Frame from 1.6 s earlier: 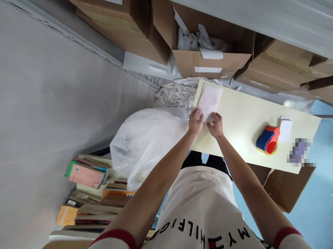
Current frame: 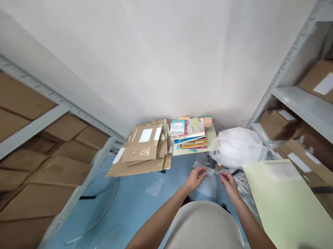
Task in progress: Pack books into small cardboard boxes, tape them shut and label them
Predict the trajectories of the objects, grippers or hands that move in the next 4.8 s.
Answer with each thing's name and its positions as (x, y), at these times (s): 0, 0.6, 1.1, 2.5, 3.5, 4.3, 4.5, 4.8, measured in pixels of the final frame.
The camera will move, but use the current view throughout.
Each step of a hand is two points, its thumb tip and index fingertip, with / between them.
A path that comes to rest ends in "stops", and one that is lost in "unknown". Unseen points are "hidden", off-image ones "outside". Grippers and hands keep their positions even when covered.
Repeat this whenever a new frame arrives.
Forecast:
small cardboard box with white labels: (142, 144) (142, 144) (143, 145) (131, 171) (271, 218) (304, 203) (305, 205) (306, 208)
left hand: (208, 174)/(208, 171) (141, 167)/(142, 167) unknown
right hand: (220, 175)/(220, 173) (153, 167)/(158, 163) (152, 146)/(157, 144) (148, 183)/(157, 179) outside outside (323, 248)/outside outside

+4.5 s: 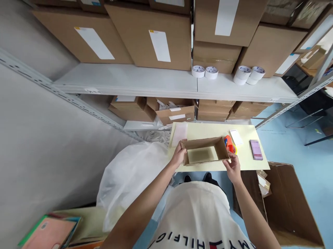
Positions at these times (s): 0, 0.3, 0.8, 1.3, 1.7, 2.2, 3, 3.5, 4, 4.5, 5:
small cardboard box with white labels: (204, 151) (207, 148) (208, 151) (207, 147) (206, 148) (206, 148) (207, 145) (209, 143) (209, 145) (202, 147) (202, 147)
blue and orange tape dispenser: (229, 145) (229, 145) (229, 145) (229, 145) (229, 145) (229, 145) (229, 145) (228, 144) (227, 132) (220, 136) (218, 138)
left hand: (185, 150)/(187, 140) (192, 143)/(189, 136) (195, 167)/(194, 151) (193, 153)/(185, 137) (193, 152)/(190, 140) (192, 151)/(190, 139) (195, 146)/(191, 134) (205, 153)/(204, 139) (207, 153)/(205, 140) (209, 130)/(210, 133) (203, 134)/(206, 139)
right hand: (224, 160)/(228, 154) (225, 152)/(226, 150) (224, 164)/(218, 151) (218, 150)/(224, 135) (218, 151)/(217, 143) (218, 150)/(217, 142) (217, 146)/(216, 137) (222, 144)/(227, 138) (234, 125)/(232, 131) (221, 127)/(224, 134) (219, 129)/(221, 136)

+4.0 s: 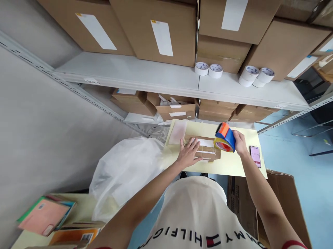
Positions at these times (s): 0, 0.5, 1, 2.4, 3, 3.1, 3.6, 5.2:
small cardboard box with white labels: (204, 149) (193, 154) (193, 154) (193, 154) (203, 145) (205, 144) (209, 143) (203, 152)
blue and orange tape dispenser: (225, 138) (215, 141) (213, 143) (219, 149) (223, 148) (230, 149) (234, 148) (236, 162)
left hand: (202, 157)/(202, 143) (204, 134)/(206, 138) (199, 138)/(201, 143) (182, 151)/(179, 147) (199, 160)/(197, 140) (198, 160)/(196, 140) (216, 159)/(216, 145) (185, 142)/(188, 139)
right hand: (233, 132)/(230, 137) (218, 133)/(221, 140) (216, 135)/(218, 141) (219, 141)/(224, 149) (223, 143)/(228, 150) (228, 144)/(233, 151) (231, 149)/(237, 151) (221, 146)/(222, 144)

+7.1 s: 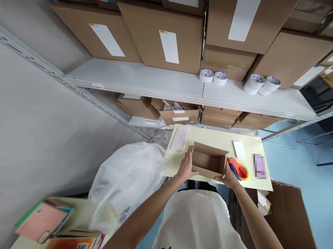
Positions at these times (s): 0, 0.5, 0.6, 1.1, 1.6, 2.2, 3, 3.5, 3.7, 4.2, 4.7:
book wrapped in white foam: (181, 138) (181, 138) (181, 138) (180, 137) (186, 138) (199, 122) (211, 150) (211, 150) (211, 150) hidden hidden
small cardboard box with white labels: (208, 161) (212, 152) (212, 151) (217, 151) (214, 153) (210, 147) (212, 146) (211, 146) (209, 149) stops
left hand: (201, 173)/(192, 151) (205, 164)/(195, 145) (206, 164)/(195, 145) (178, 147)/(175, 143) (179, 143)/(179, 138) (184, 127)/(186, 120) (199, 151)/(194, 139) (196, 158)/(197, 149) (195, 156)/(195, 150) (194, 149)/(189, 137) (202, 155)/(206, 146)
right hand: (217, 176)/(225, 159) (219, 152)/(223, 140) (215, 155)/(219, 140) (198, 167)/(192, 150) (196, 167)/(191, 150) (224, 153)/(232, 143) (229, 155)/(231, 144) (225, 160)/(221, 151) (224, 159)/(220, 156) (221, 148)/(223, 140) (226, 159)/(228, 154)

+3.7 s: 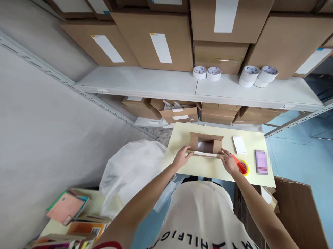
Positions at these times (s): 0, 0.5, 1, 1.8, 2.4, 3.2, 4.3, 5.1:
small cardboard box with white labels: (206, 145) (205, 145) (204, 147) (203, 148) (199, 147) (199, 147) (205, 146) (208, 146)
blue and orange tape dispenser: (240, 165) (240, 165) (238, 164) (218, 145) (219, 146) (221, 149) (228, 152) (234, 158)
left hand: (192, 152)/(192, 147) (191, 146)/(187, 133) (198, 151)/(203, 142) (199, 153)/(203, 146) (206, 139)/(207, 142) (189, 140)/(187, 141) (200, 158)/(203, 136) (218, 165)/(222, 153)
right hand: (221, 155)/(218, 152) (218, 144)/(221, 136) (223, 155)/(226, 150) (220, 137)/(227, 147) (218, 139)/(224, 147) (218, 141)/(227, 150) (227, 146)/(235, 154) (231, 156)/(237, 158)

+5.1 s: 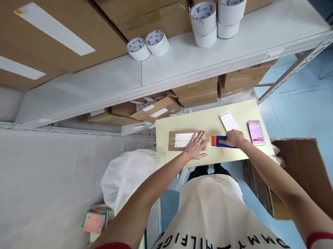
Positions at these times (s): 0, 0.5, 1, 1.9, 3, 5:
small cardboard box with white labels: (187, 140) (187, 142) (182, 144) (174, 147) (179, 140) (186, 144)
blue and orange tape dispenser: (224, 141) (230, 140) (231, 144) (231, 144) (226, 146) (199, 166)
left hand: (206, 153)/(209, 139) (207, 147)/(201, 131) unknown
right hand: (219, 141)/(227, 140) (228, 145)/(229, 143) (207, 152)/(210, 136) (192, 150)/(197, 141) (222, 151)/(225, 153) (202, 163)/(197, 167)

